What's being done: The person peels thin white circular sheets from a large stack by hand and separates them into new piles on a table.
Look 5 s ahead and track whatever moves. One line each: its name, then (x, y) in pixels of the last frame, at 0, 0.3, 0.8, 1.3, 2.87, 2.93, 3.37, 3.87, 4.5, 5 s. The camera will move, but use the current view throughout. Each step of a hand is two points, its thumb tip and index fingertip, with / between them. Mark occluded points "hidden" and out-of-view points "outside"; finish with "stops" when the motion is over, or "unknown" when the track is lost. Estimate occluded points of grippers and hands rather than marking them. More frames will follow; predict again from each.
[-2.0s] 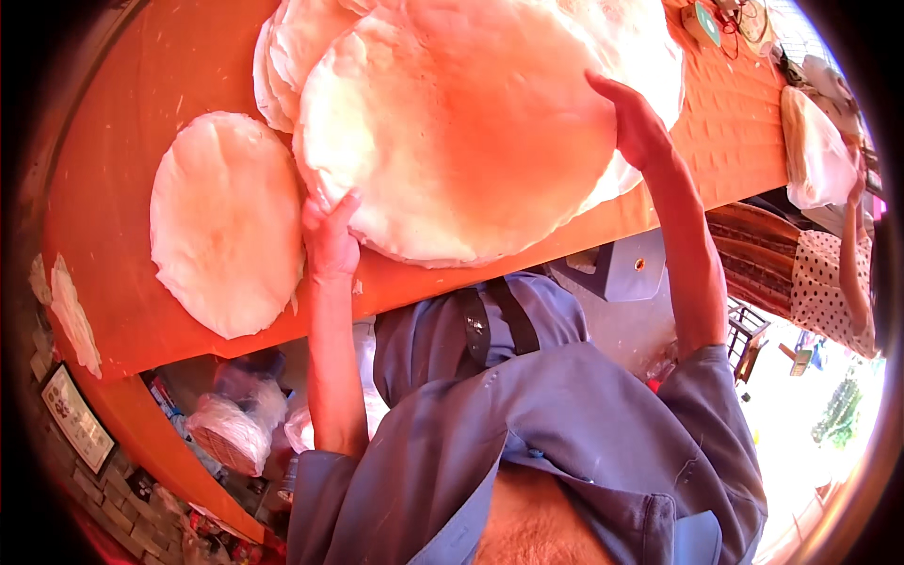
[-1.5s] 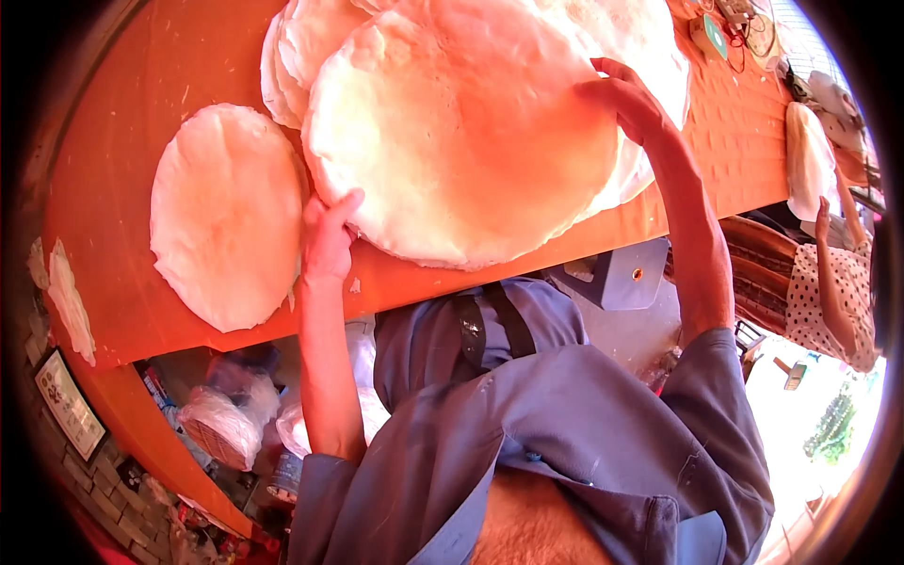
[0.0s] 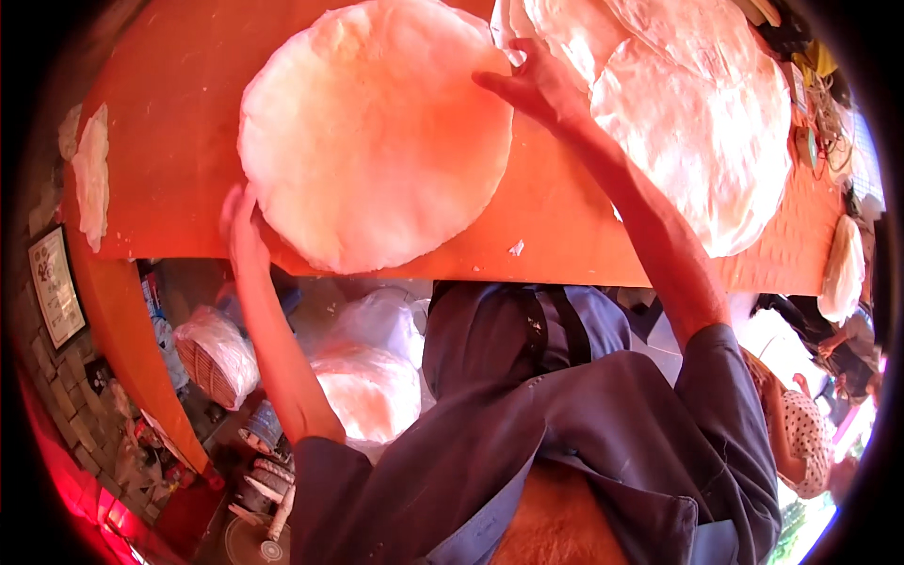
stack of thin white round sheets: (376, 136) (372, 127) (392, 119) (392, 119) (392, 119) (392, 119) (392, 119) hidden hidden hidden
stack of thin white round sheets: hidden hidden (685, 25) (719, 64) (650, 136) (647, 147) (668, 138) (695, 168) (693, 161) (714, 152)
left hand: (253, 187)/(245, 179) (266, 188)/(260, 177) (245, 201)/(223, 197) (594, 146)/(617, 156) (581, 138)/(588, 137) (580, 136)/(590, 136) (585, 147)/(608, 149) (647, 153)/(644, 143) (599, 170)/(605, 168) (640, 145)/(659, 154)
right hand: (476, 78)/(502, 63) (451, 84)/(478, 70) (718, 67)/(714, 75) (780, 120)/(775, 111) (765, 172)/(760, 162) (693, 176)/(691, 176) (636, 204)/(639, 200) (818, 141)/(812, 137) (677, 224)/(676, 221) (679, 210)/(682, 209)

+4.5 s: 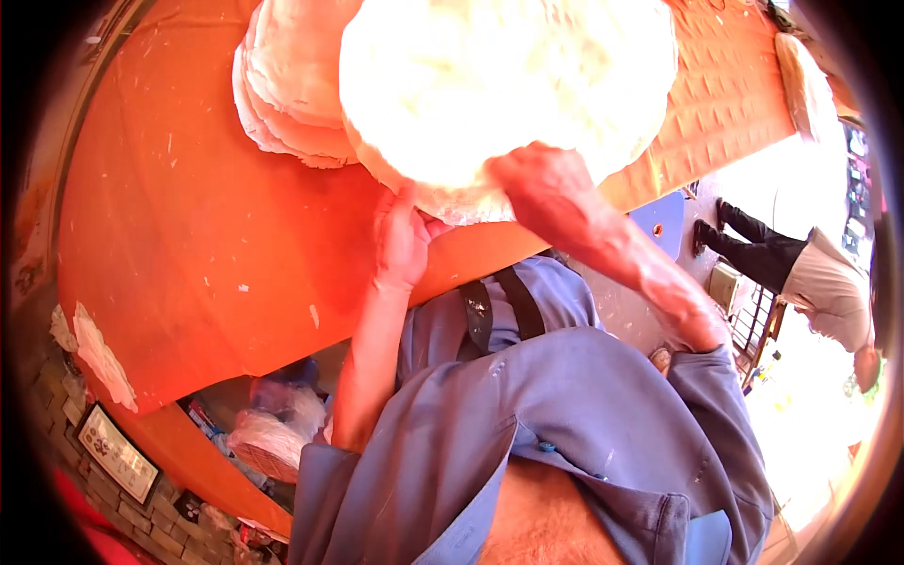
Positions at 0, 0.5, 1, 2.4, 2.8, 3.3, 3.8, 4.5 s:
stack of thin white round sheets: (501, 99) (509, 76) (496, 29) (623, 47) (579, 55) (593, 65) (622, 86) (602, 125)
left hand: (405, 182)/(422, 168) (394, 150)/(444, 128) (504, 86)/(500, 78) (402, 114)/(384, 85) (402, 163)/(395, 141) (443, 154)/(450, 133) (520, 207)/(526, 175) (476, 259)/(484, 234)
right hand: (517, 181)/(516, 178) (510, 165)/(516, 161) (673, 9)/(679, 6) (756, 97)/(744, 96) (628, 151)/(624, 148) (570, 151)/(575, 153) (572, 208)/(600, 191) (583, 219)/(577, 218)

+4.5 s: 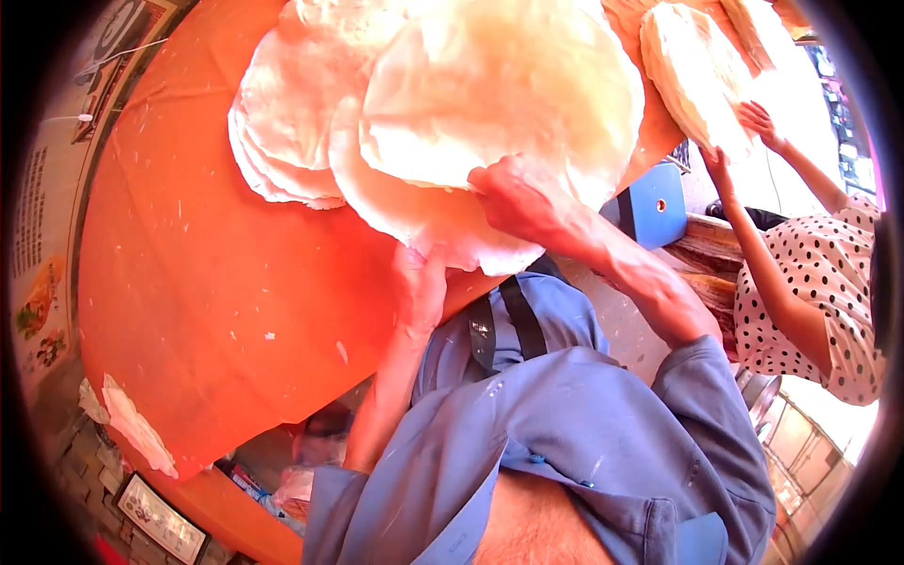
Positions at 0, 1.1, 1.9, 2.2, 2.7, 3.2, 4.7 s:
stack of thin white round sheets: (487, 127) (353, 225) (118, 123) (365, 162) (338, 232) (332, 250) (323, 258)
left hand: (442, 240)/(444, 223) (346, 328)/(322, 289) (285, 238)/(320, 204) (303, 250)/(309, 225) (290, 315)/(281, 294) (287, 332)/(280, 312) (283, 330)/(282, 314)
right hand: (493, 187)/(491, 189) (336, 352)/(334, 327) (224, 142)/(208, 126) (383, 280)/(378, 251) (528, 242)/(528, 261) (460, 124)/(460, 136) (766, 74)/(759, 55)

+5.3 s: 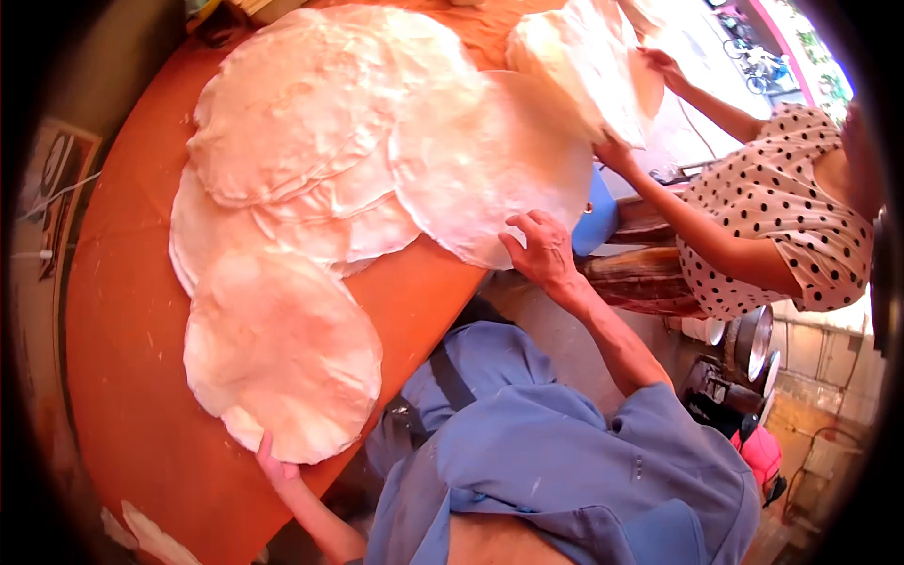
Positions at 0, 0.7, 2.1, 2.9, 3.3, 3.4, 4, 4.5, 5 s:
stack of thin white round sheets: (282, 355) (289, 360) (294, 347) (282, 358) (291, 350) (290, 354) (250, 378) (236, 217) (307, 298)
thin white round sheet: (490, 167) (484, 178) (304, 211) hidden hidden hidden hidden hidden hidden
thin white round sheet: hidden hidden hidden hidden (291, 119) (291, 119) (365, 111) (547, 67) hidden
left hand: (266, 432)/(260, 416) (272, 441)/(265, 424) (270, 425)/(261, 406) (248, 440)/(249, 414) (270, 429)/(261, 414) (270, 431)/(261, 416) (200, 446)/(188, 428) (135, 330)/(136, 297) (286, 335)/(275, 315)
right hand: (505, 239)/(511, 225) (546, 230)/(544, 229) (239, 132)/(218, 120) (356, 343)/(372, 345) (391, 92)/(403, 101) (382, 93)/(395, 104) (466, 13)/(460, 14) outside unknown

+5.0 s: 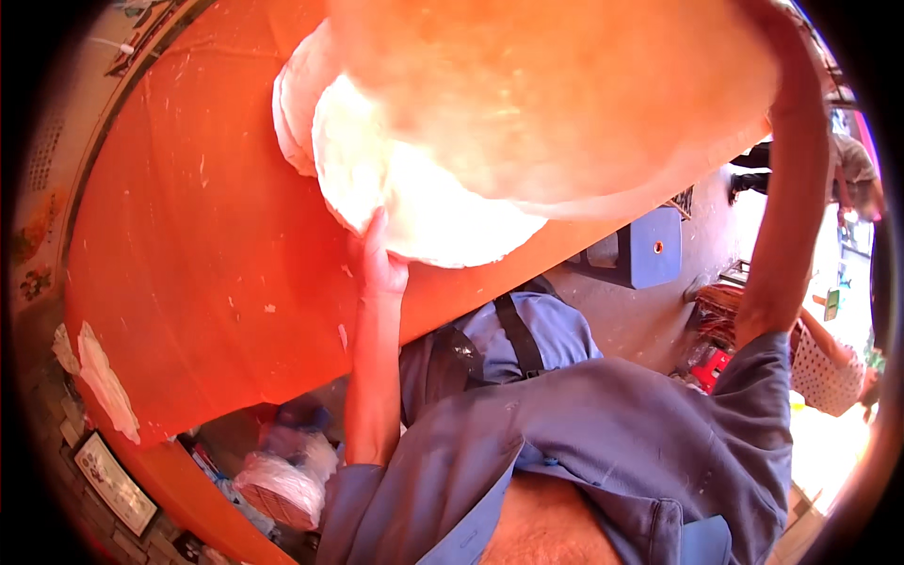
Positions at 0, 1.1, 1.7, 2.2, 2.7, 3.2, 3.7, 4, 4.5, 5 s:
stack of thin white round sheets: (417, 191) (442, 145) (456, 130) (453, 147) (440, 147) (453, 137) (467, 138) (430, 172) stops
left hand: (379, 214)/(372, 192) (396, 194)/(388, 169) (403, 205)/(391, 185) (408, 204)/(388, 183) (396, 212)/(383, 196) (361, 212)/(383, 190) (339, 209)/(370, 179) (330, 220)/(365, 188) (325, 219)/(329, 207) (356, 212)/(346, 199)

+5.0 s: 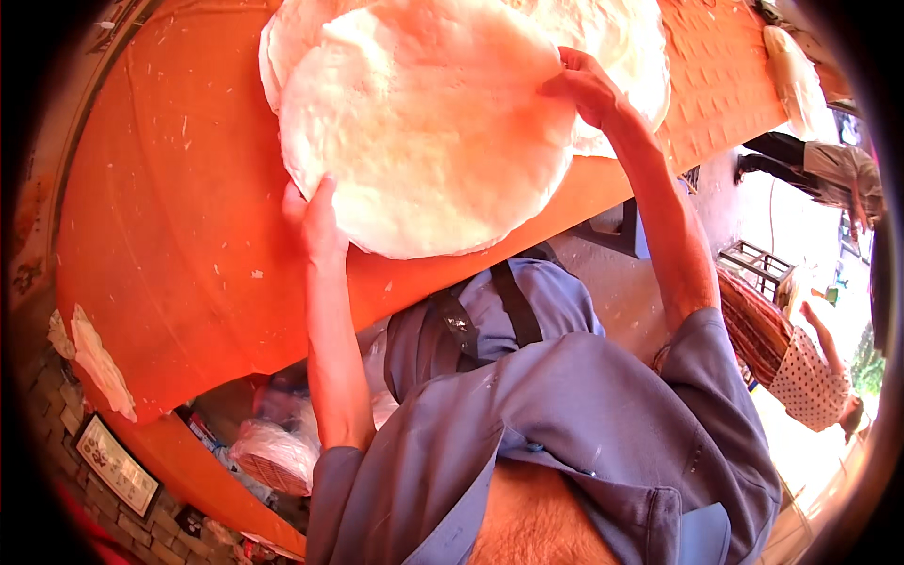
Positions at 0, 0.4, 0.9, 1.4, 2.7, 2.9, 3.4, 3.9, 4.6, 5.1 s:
stack of thin white round sheets: (427, 124) (341, 153) (283, 197) stops
thin white round sheets: hidden hidden (521, 11) outside (537, 70) (538, 68) (561, 96) (527, 79) (539, 67) (526, 75)
left hand: (331, 174)/(319, 158) (236, 230)/(221, 212) (199, 296)/(185, 294) (415, 154)/(426, 147) (472, 111)/(475, 99) (479, 115)/(478, 100) (477, 126)/(478, 101) (452, 89)/(470, 88) (438, 114)/(468, 109) (424, 120)/(458, 108)
right hand: (540, 90)/(530, 72) (455, 101)/(450, 71) (597, 63)/(608, 64) (616, 1)/(595, 12) (525, 141)/(528, 117) (537, 118)/(542, 114) (762, 20)/(746, 11) (750, 24)/(740, 7) (511, 140)/(504, 128) (510, 188)/(506, 140)

